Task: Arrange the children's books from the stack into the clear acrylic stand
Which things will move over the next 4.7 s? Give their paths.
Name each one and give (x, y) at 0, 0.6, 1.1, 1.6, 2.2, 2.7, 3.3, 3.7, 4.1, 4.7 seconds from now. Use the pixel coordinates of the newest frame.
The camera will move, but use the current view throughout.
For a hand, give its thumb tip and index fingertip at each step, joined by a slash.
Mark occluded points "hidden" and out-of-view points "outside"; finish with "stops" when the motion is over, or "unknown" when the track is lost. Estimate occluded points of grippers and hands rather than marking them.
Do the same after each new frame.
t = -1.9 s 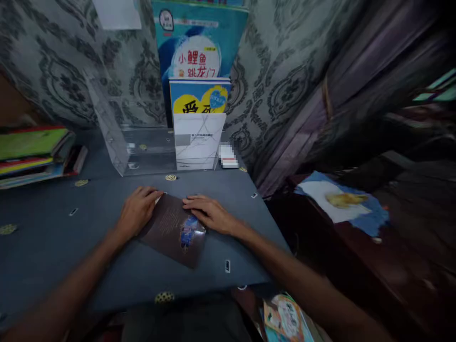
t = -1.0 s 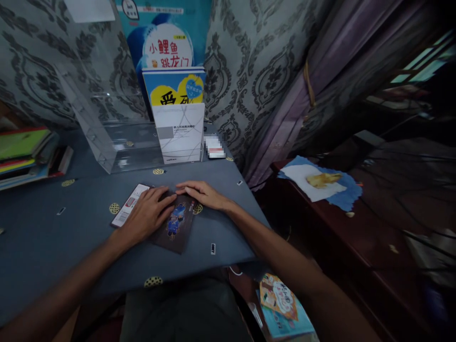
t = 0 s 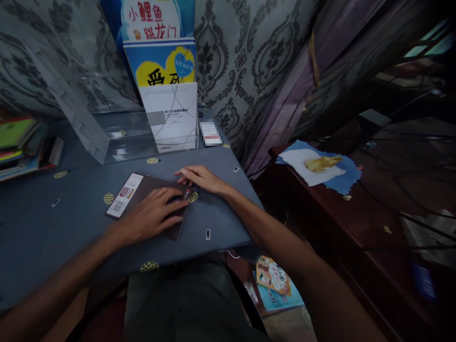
blue book with gold lettering: (150, 204) (150, 204) (150, 204) (149, 206) (144, 185) (148, 163) (157, 191) (159, 192) (156, 191) (158, 186)
left hand: (180, 217)/(190, 204) (186, 240)/(195, 213) (155, 233)/(167, 211) (146, 227)/(173, 220) (132, 198)/(148, 182) (129, 152)/(131, 142) (145, 179)/(136, 169) (140, 178)/(142, 171) stops
right hand: (178, 170)/(172, 176) (178, 171)/(173, 178) (177, 181)/(172, 182) (178, 181)/(172, 184) (191, 153)/(173, 171) (175, 177)/(168, 168) (168, 190)/(172, 177) (174, 187)/(177, 171) (133, 193)/(130, 173) (161, 174)/(157, 162)

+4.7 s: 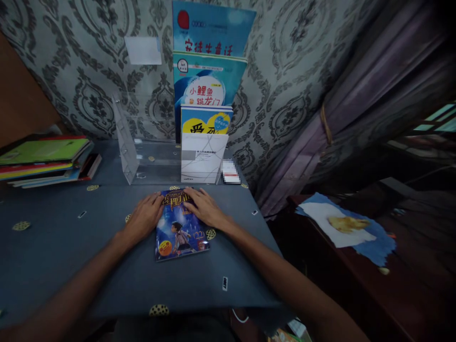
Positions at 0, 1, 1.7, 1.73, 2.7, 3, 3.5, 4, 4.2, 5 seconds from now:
left hand: (162, 205)/(166, 199) (190, 235)/(203, 228) (190, 249)/(205, 247) (191, 249)/(204, 247) (169, 209)/(165, 195) (161, 200)/(158, 194) (176, 214)/(173, 199) (176, 203)/(173, 198) (176, 201)/(174, 192) (207, 212)/(203, 204)
right hand: (183, 204)/(180, 191) (195, 199)/(186, 188) (196, 220)/(192, 205) (197, 223)/(193, 208) (189, 219)/(192, 201) (190, 219)/(194, 201) (192, 219)/(195, 198) (198, 213)/(198, 211) (195, 216)/(195, 215) (213, 200)/(214, 200)

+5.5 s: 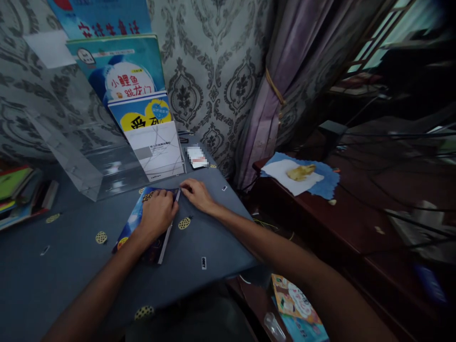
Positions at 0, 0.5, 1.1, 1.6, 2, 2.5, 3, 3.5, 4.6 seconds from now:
left hand: (174, 200)/(171, 201) (173, 197)/(171, 202) (172, 198)/(170, 202) (175, 200)/(171, 203) (158, 268)/(165, 233) (148, 259)/(158, 245) (145, 257)/(157, 248) (145, 259)/(157, 248) (144, 244)/(155, 240)
right hand: (183, 189)/(178, 189) (181, 190)/(177, 190) (183, 194)/(177, 195) (182, 195)/(177, 194) (178, 201)/(176, 200) (169, 212)/(166, 212) (154, 263)/(150, 258) (151, 263)/(155, 261) (159, 223)/(170, 193)

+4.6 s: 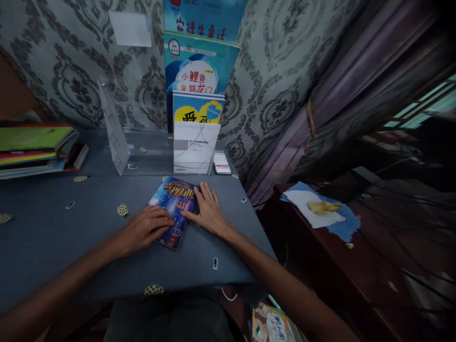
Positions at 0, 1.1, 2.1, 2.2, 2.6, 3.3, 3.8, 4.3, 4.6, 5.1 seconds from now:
blue book with gold lettering: (170, 211) (167, 212) (171, 190) (171, 190) (171, 190) (170, 191) (171, 189) (178, 180) (183, 175) (186, 163)
left hand: (168, 227)/(176, 227) (166, 202)/(165, 194) (166, 187)/(161, 174) (165, 187)/(161, 174) (163, 189)/(159, 176) (161, 191)/(159, 176) (160, 190)/(157, 174) (167, 185)/(162, 164) (169, 181)/(165, 163) (174, 171)/(168, 154)
right hand: (180, 213)/(193, 187) (176, 228)/(181, 203) (182, 186)/(185, 178) (183, 186)/(185, 178) (183, 186)/(185, 180) (185, 187)/(185, 180) (186, 187)/(186, 178) (195, 182)/(195, 171) (200, 181)/(199, 168) (205, 171)/(204, 157)

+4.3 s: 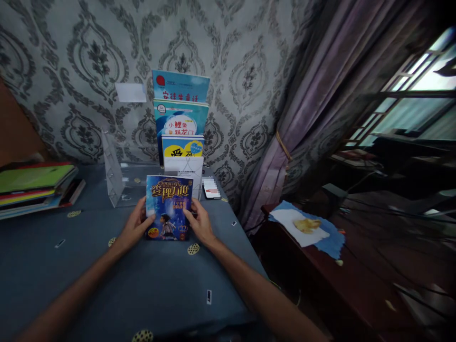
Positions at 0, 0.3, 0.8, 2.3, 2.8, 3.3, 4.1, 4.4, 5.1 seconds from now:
blue book with gold lettering: (168, 208) (172, 203) (175, 192) (186, 179) stops
left hand: (157, 213)/(154, 194) (159, 210)/(156, 193) (164, 200)/(158, 185) (172, 184)/(170, 172) (171, 186)/(171, 175) (169, 188)/(166, 181) (170, 186)/(166, 179) (168, 186)/(167, 183) (168, 186)/(167, 184)
right hand: (183, 209)/(183, 198) (187, 208)/(187, 195) (192, 198)/(191, 185) (199, 182)/(199, 174) stops

